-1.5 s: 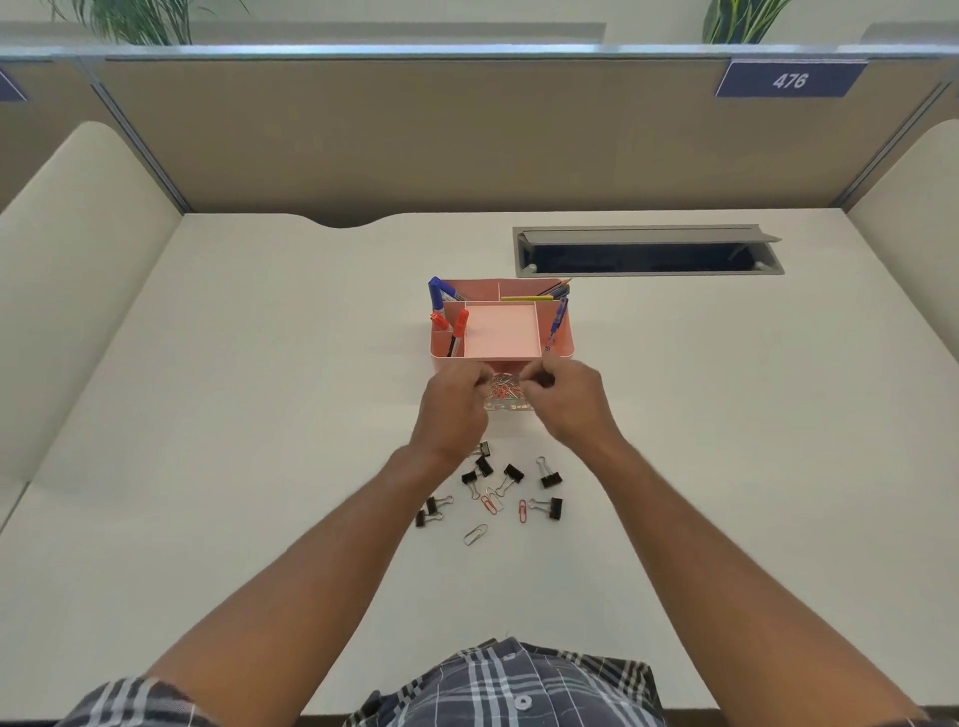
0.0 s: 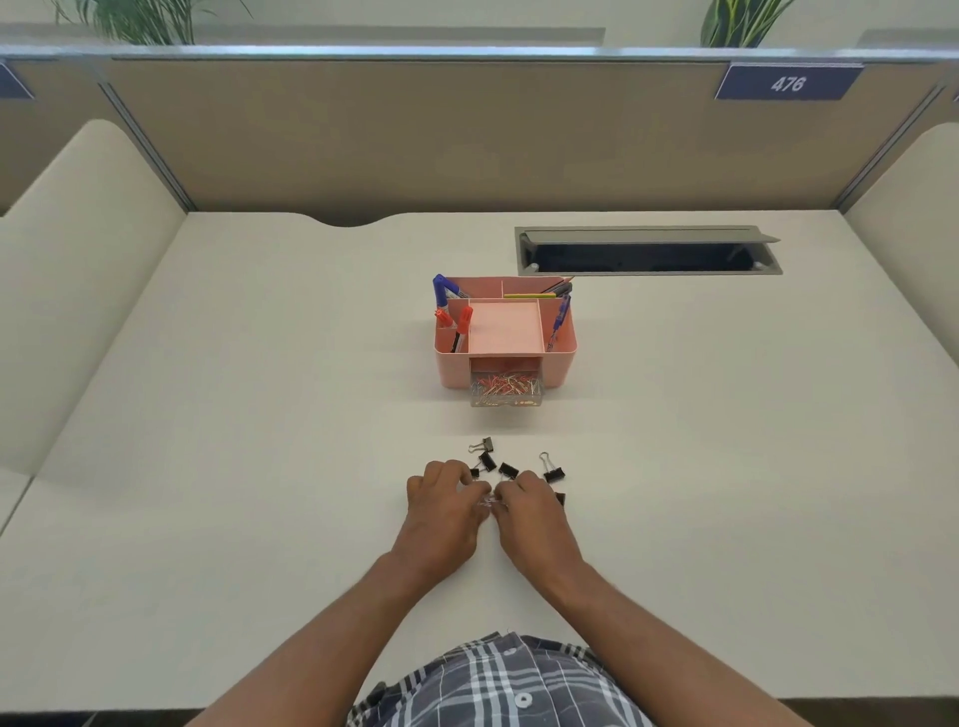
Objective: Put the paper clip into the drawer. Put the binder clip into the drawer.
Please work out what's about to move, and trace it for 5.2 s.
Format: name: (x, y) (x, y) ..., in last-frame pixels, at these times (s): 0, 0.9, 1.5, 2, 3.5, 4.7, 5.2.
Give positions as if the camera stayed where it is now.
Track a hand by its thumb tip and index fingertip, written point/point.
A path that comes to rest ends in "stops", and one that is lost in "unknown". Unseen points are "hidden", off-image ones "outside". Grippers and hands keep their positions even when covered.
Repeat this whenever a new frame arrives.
left hand: (481, 513)/(483, 498) (481, 509)/(484, 502) (478, 515)/(483, 515) (463, 522)/(474, 522) (471, 486)/(480, 482) (457, 402)/(429, 342) (487, 392)/(451, 338)
right hand: (500, 502)/(502, 505) (514, 511)/(507, 515) (522, 514)/(512, 519) (536, 523)/(520, 522) (528, 511)/(526, 518) (574, 400)/(581, 362) (528, 392)/(556, 353)

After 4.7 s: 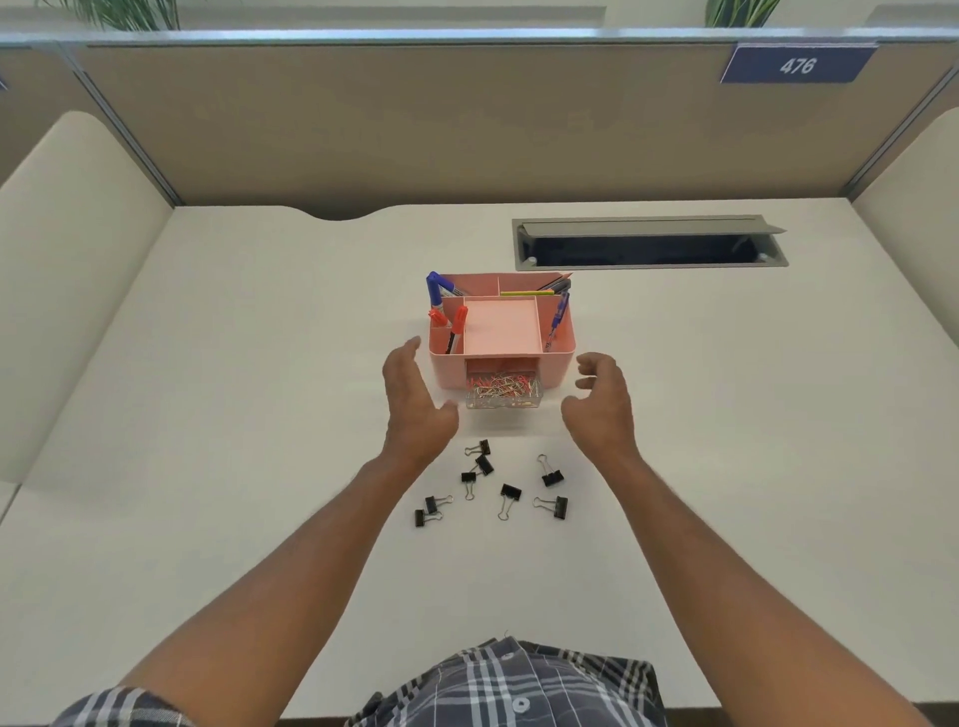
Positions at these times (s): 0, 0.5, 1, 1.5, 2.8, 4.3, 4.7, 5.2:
clear upper drawer with paper clips: (503, 391) (502, 383) (500, 364) stops
clear lower drawer: hidden hidden (500, 377) (495, 377) (503, 402) stops
black binder clip: (481, 448) (481, 448) (481, 448) (481, 448) (488, 457) (490, 404) stops
black binder clip: (550, 474) (550, 474) (550, 474) hidden (543, 459) (513, 396) (526, 406) (526, 406)
black binder clip: (509, 498) (509, 498) (509, 498) (509, 498) (509, 498) (509, 498) (509, 498) (510, 472)
left hand: (452, 405)/(422, 344) (483, 394)/(445, 339) (473, 362)/(440, 339) (451, 421)/(452, 404) (493, 462)/(489, 450) (472, 395)/(486, 381) (460, 460)/(479, 436) (482, 472)/(483, 462)
right hand: (572, 402)/(580, 363) (525, 394)/(553, 354) (522, 365)/(560, 348) (505, 409)/(504, 367) (540, 464)/(545, 455) (530, 395)/(509, 394) (517, 437)/(511, 437) (518, 474)/(515, 471)

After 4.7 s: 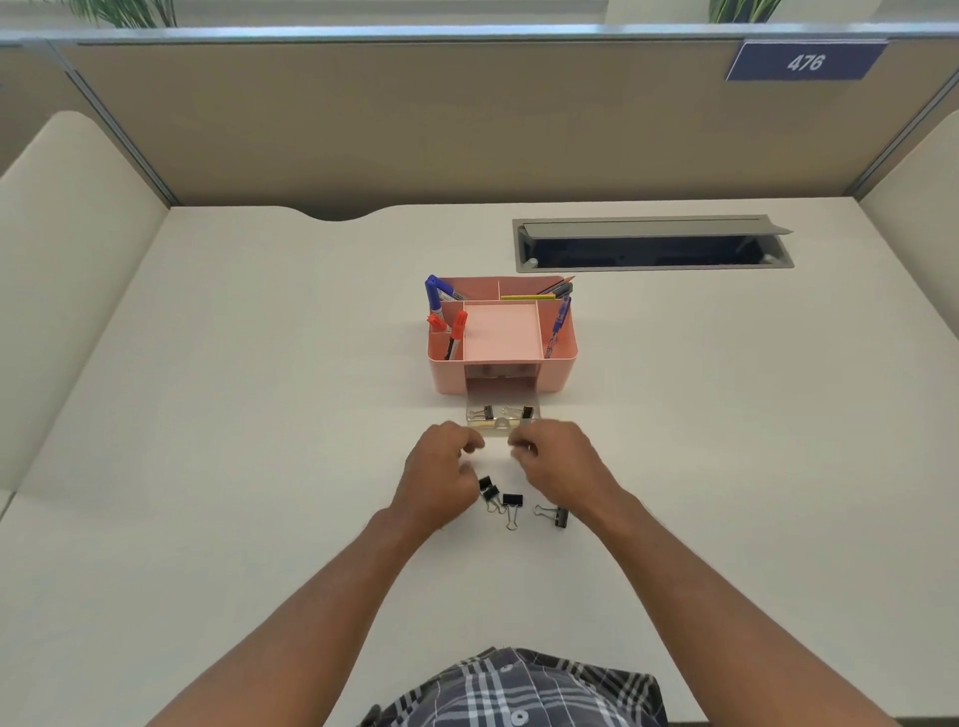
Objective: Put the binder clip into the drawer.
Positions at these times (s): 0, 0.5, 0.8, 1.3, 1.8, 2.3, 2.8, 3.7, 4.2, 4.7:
black binder clip: (485, 484) (478, 472) (478, 472) (473, 451) (484, 393) stops
black binder clip: (512, 505) (511, 481) (516, 484) (530, 461) (527, 393) (512, 403) stops
black binder clip: (491, 496) (491, 496) (491, 496) (491, 496) (491, 496) (491, 496) (496, 490) (497, 404) (489, 409) (489, 409)
black binder clip: (556, 516) (556, 516) (556, 516) (556, 516) (556, 516) (556, 516) (531, 495) (511, 405) (500, 411) (500, 411)
left hand: (460, 468)/(479, 444) (482, 480)/(483, 470) (476, 476)/(477, 468) (471, 456)/(475, 451) (479, 392)/(479, 392) (481, 432)/(486, 430) (492, 485)/(491, 480) (487, 400)/(501, 380) (416, 503)/(429, 482) (435, 510)/(438, 492)
right hand: (518, 445)/(512, 445) (518, 482)/(515, 479) (519, 486)/(517, 482) (522, 466)/(517, 467) (531, 396)/(525, 392) (545, 426)/(532, 429) (546, 497)/(548, 498) (524, 395)/(509, 392) (436, 527)/(431, 499) (471, 485)/(465, 485)

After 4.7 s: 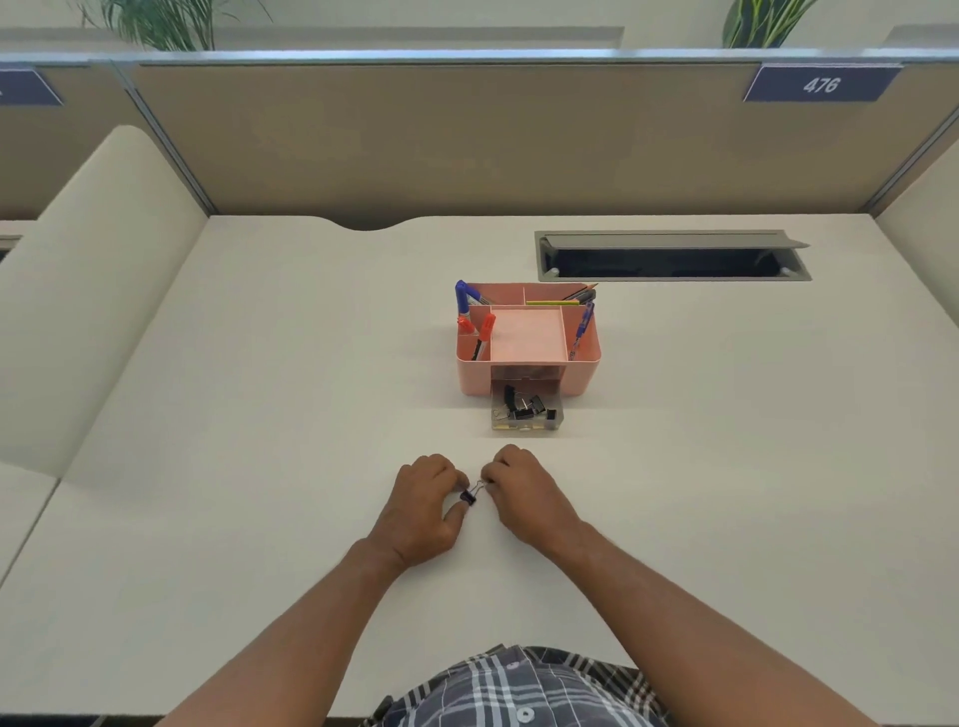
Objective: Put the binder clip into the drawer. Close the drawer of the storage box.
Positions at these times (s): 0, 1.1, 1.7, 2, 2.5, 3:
clear lower drawer: (527, 411) (527, 411) (527, 411) (527, 395) (527, 382) (526, 383)
black binder clip: (470, 495) (530, 400) (535, 401) hidden hidden hidden
left hand: (461, 505)/(464, 488) (508, 396)/(518, 397) (508, 427)/(467, 366) (507, 405)/(476, 351) (499, 381)/(471, 349) (498, 378)/(471, 348)
right hand: (496, 483)/(489, 482) (540, 392)/(526, 389) (558, 424)/(611, 364) (549, 405)/(579, 351) (553, 383)/(579, 352) (558, 382)/(582, 358)

